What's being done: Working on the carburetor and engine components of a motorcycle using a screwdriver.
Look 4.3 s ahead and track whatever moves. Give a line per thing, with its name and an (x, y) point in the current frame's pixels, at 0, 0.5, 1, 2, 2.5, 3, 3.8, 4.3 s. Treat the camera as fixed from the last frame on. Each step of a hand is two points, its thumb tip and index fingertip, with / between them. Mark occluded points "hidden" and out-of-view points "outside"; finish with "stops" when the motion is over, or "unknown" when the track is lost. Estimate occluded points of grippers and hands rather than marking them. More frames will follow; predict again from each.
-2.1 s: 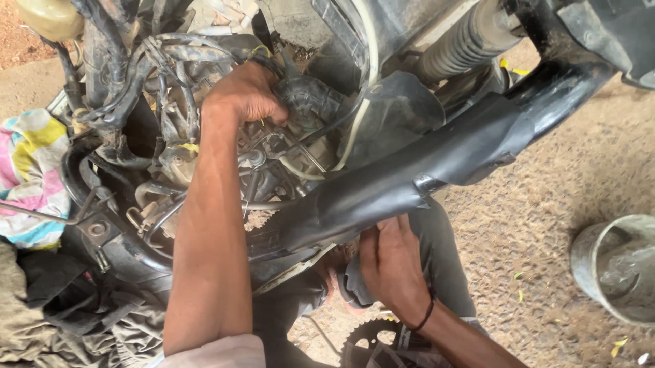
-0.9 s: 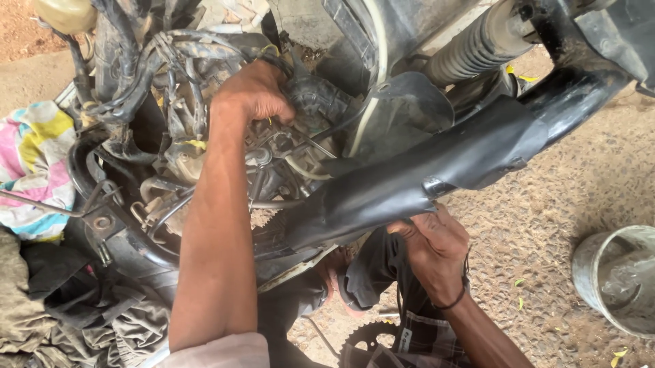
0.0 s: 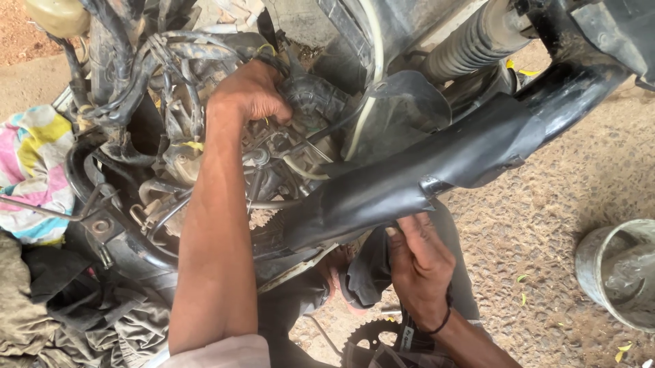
right hand: (388, 229)/(392, 209) (404, 221)/(411, 198) (397, 220)/(396, 215) (396, 227)/(391, 227) (366, 248)/(377, 222) (376, 243)/(372, 225) (389, 249)/(375, 229) (394, 236)/(381, 221)

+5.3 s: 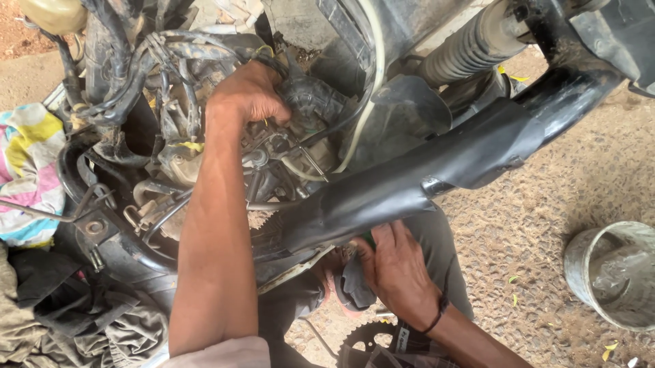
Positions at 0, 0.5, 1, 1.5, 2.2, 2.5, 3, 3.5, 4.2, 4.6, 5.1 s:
right hand: (359, 238)/(360, 214) (388, 221)/(385, 223) (385, 239)/(371, 219) (383, 224)/(377, 222) (385, 233)/(374, 222) (380, 237)/(366, 229) (373, 232)/(358, 235) (375, 230)/(365, 236) (376, 230)/(365, 228) (366, 246)/(368, 237) (378, 241)/(370, 220)

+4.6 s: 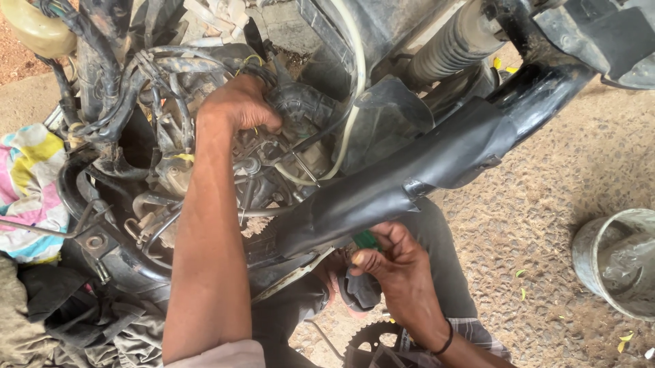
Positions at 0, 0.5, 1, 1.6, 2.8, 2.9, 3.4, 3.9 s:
right hand: (362, 249)/(365, 239) (373, 243)/(365, 222) (365, 261)/(362, 232) (359, 253)/(362, 232) (374, 240)/(384, 219) (373, 240)/(383, 216) (377, 241)/(393, 220) (368, 250)/(380, 228)

